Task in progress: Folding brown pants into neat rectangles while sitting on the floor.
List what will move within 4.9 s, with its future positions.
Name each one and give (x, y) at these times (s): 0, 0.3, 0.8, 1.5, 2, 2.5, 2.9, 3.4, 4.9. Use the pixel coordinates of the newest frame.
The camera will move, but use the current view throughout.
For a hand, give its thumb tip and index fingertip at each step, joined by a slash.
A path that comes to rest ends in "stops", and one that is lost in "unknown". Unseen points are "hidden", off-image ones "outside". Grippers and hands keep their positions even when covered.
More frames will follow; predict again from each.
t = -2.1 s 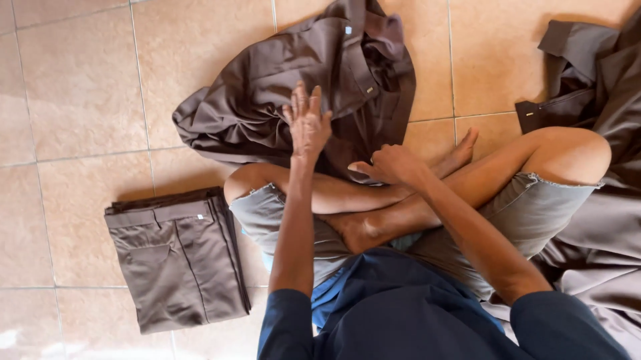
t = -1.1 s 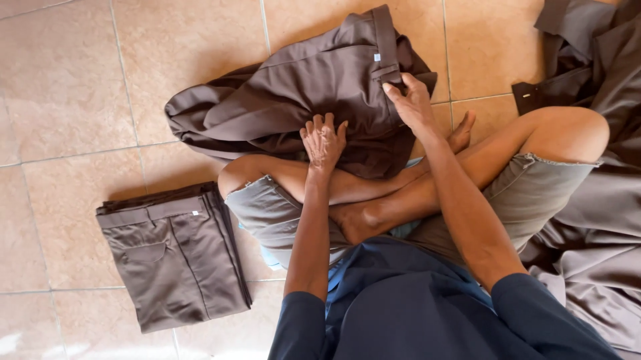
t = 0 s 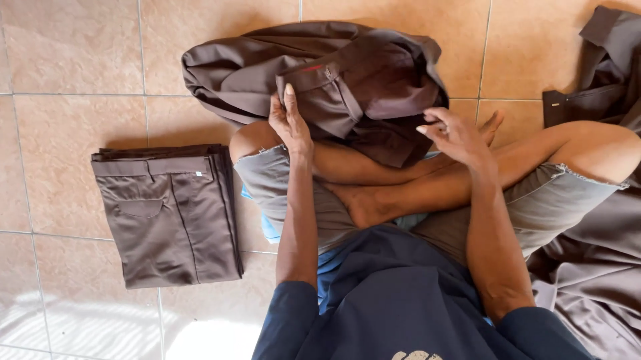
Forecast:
brown pants: (325, 85) (345, 80) (347, 68) (341, 88) (312, 88) (365, 62) (414, 2) (390, 36) (384, 40)
left hand: (290, 87)/(294, 86) (344, 68)/(337, 43) (278, 3)/outside (419, 115)/(436, 97) (418, 88)/(413, 74) (435, 55)/(438, 24) (292, 38)/(282, 30) (263, 81)/(242, 94) (258, 83)/(248, 86)
right hand: (427, 130)/(428, 112) (401, 94)/(397, 56) (404, 168)/(408, 149) (437, 134)/(438, 124) (359, 165)/(348, 157) (374, 90)/(385, 98) (496, 39)/(512, 49) (433, 112)/(444, 82) (460, 69)/(456, 70)

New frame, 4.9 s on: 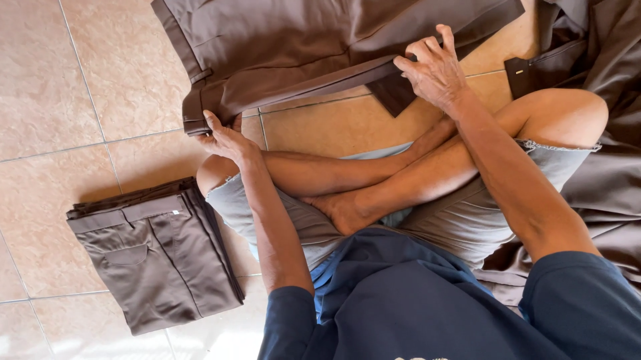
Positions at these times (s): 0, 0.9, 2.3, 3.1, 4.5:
brown pants: (325, 45) (317, 62) (284, 60) (301, 13) (284, 40)
left hand: (205, 114)/(198, 118) (203, 114)/(195, 118) (228, 74)/(215, 40) (162, 95)/(147, 75) (294, 114)/(274, 90)
right hand: (408, 61)/(404, 63) (420, 65)/(418, 62) (391, 54)/(390, 45) outside (430, 33)/(440, 36)

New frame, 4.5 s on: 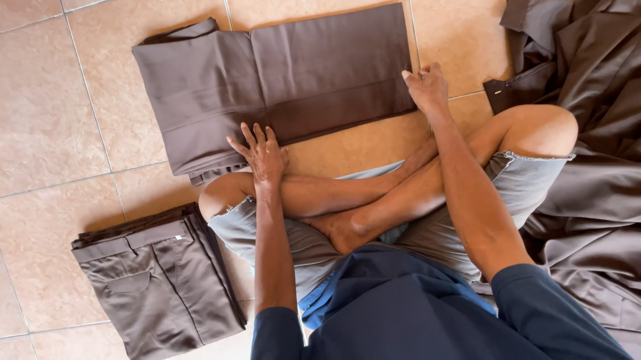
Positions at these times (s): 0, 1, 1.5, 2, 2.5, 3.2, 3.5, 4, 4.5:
brown pants: (275, 85) (282, 94) (283, 98) (284, 103) (281, 98) (273, 86) (279, 86) (284, 92) (314, 91)
left hand: (286, 150)/(267, 129) (276, 141)/(277, 146) (277, 142)/(279, 146) (277, 142)/(279, 141) (293, 142)/(279, 118) (296, 138)/(283, 111) (295, 138)/(283, 110) (312, 141)/(294, 118) (329, 140)/(306, 117)
right hand: (410, 75)/(420, 78) (408, 80)/(410, 88) (409, 78)/(411, 90) (410, 85)/(411, 90) (405, 94)/(420, 74) (391, 81)/(403, 51) (408, 75)/(429, 63) (421, 72)/(432, 74) (459, 62)/(465, 55)

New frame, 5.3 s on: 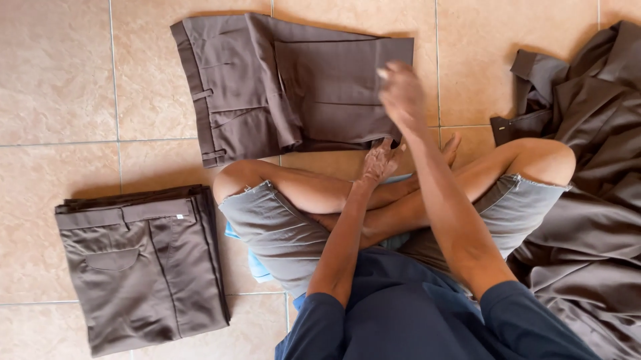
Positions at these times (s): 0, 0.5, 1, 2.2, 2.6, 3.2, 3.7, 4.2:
brown pants: (295, 90) (316, 79) (323, 79) (335, 84) (340, 86) (342, 89) (351, 86) (319, 93)
left hand: (397, 151)/(393, 142) (396, 155)/(391, 145) (340, 120)/(328, 113) (343, 121)/(337, 103) (349, 125)/(340, 100) (346, 124)/(336, 102) (358, 130)/(346, 117) (412, 167)/(387, 134)
right hand: (388, 77)/(388, 69) (442, 77)/(449, 78) (455, 85)/(461, 90) (463, 93)/(468, 98) (470, 91)/(473, 91) (466, 88)/(472, 91) (494, 67)/(505, 64) (360, 29)/(358, 23)

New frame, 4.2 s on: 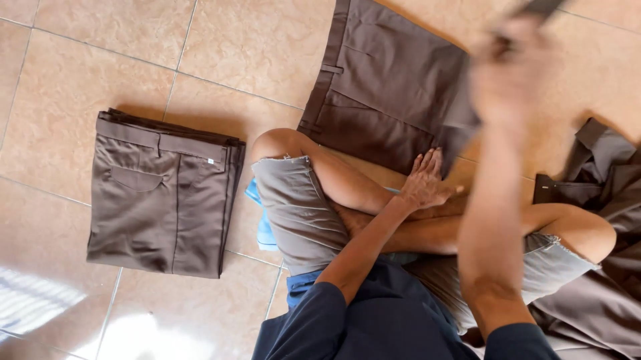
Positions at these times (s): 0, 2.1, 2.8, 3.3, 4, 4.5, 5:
brown pants: (401, 90) (402, 47) (401, 75) (417, 72) (411, 67) (442, 84) (446, 93)
left hand: (460, 192)/(445, 152) (393, 9)/outside (402, 153)/(408, 134) (362, 108)/(356, 107) (329, 83)/(313, 70) (370, 139)/(371, 141) (397, 149)/(388, 153)
right hand: (484, 39)/(485, 32) (446, 69)/(432, 43) (419, 131)/(417, 144) (458, 118)/(467, 122) (443, 129)/(458, 130) (513, 111)/(541, 97) (488, 121)/(519, 97)

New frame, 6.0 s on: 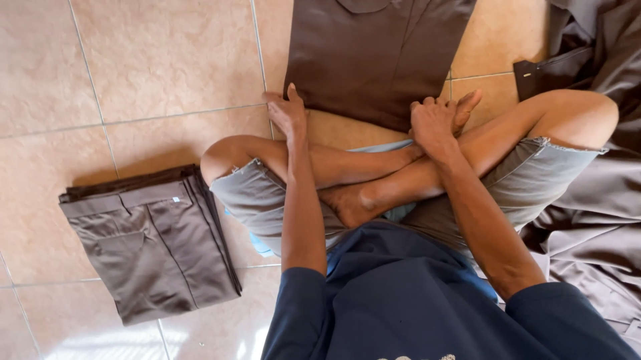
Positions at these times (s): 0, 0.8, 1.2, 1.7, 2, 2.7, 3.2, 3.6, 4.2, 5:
brown pants: (376, 55) (368, 27) (325, 35) (339, 44) (351, 43) (358, 38) (358, 45) (355, 39) stops
left hand: (289, 87)/(280, 94) (338, 102)/(303, 98) (276, 97)/(267, 97) (278, 76)/(267, 70) (290, 76)/(275, 73) (294, 68)/(279, 68) (298, 62)/(281, 57) (289, 74)/(282, 80) (300, 87)/(278, 87) (305, 58)/(277, 58)
right hand: (416, 121)/(418, 113) (396, 117)/(400, 111) (404, 49)/(427, 26) (403, 65)/(417, 65) (404, 62)/(427, 53) (412, 52)/(433, 48) (415, 48)/(431, 43) (416, 54)/(434, 50) (418, 48)/(438, 45) (410, 47)/(438, 43)

